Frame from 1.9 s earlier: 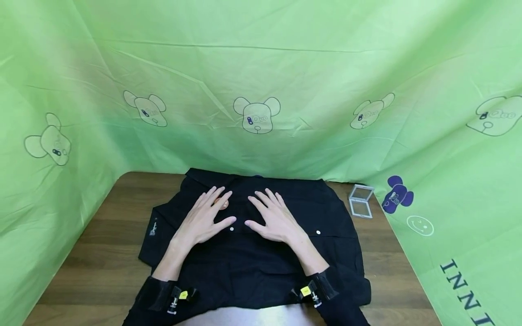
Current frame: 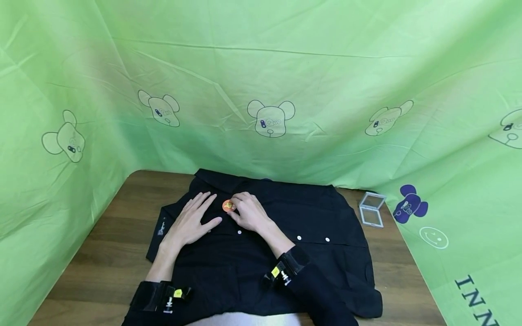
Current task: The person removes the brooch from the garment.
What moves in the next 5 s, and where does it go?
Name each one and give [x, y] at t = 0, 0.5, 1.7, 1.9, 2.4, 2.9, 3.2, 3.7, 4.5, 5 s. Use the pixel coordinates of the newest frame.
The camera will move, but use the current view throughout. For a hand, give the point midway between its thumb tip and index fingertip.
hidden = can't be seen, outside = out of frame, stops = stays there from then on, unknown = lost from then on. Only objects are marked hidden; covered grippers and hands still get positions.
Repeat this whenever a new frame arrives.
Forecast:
left hand: [221, 207] [219, 206] [228, 201] [229, 203] [231, 203] [231, 203] [231, 203] [231, 202] stops

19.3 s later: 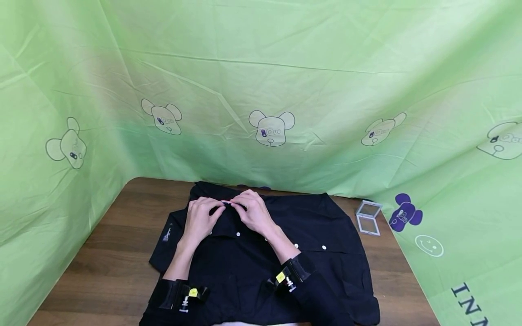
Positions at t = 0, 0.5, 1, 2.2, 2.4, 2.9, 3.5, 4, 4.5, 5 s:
round orange brooch: [228, 202] [230, 202] [237, 196] [286, 207] [290, 206] [292, 207] [288, 209] [288, 210] [282, 212] [278, 218]
left hand: [228, 207] [228, 208] [228, 209] [233, 210] [242, 210] [257, 214] [263, 218] [264, 217] [273, 210] [278, 219]
right hand: [235, 204] [237, 203] [244, 198] [295, 210] [300, 210] [301, 211] [298, 212] [297, 212] [292, 214] [288, 219]

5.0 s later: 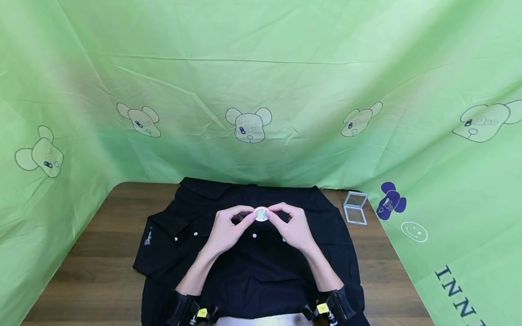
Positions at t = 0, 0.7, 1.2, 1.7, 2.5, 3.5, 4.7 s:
round orange brooch: [261, 214] [262, 213] [263, 214] [263, 214] [259, 218] [258, 226] [277, 218]
right hand: [271, 214] [269, 215] [270, 216] [270, 215] [268, 217] [265, 227] [280, 222]

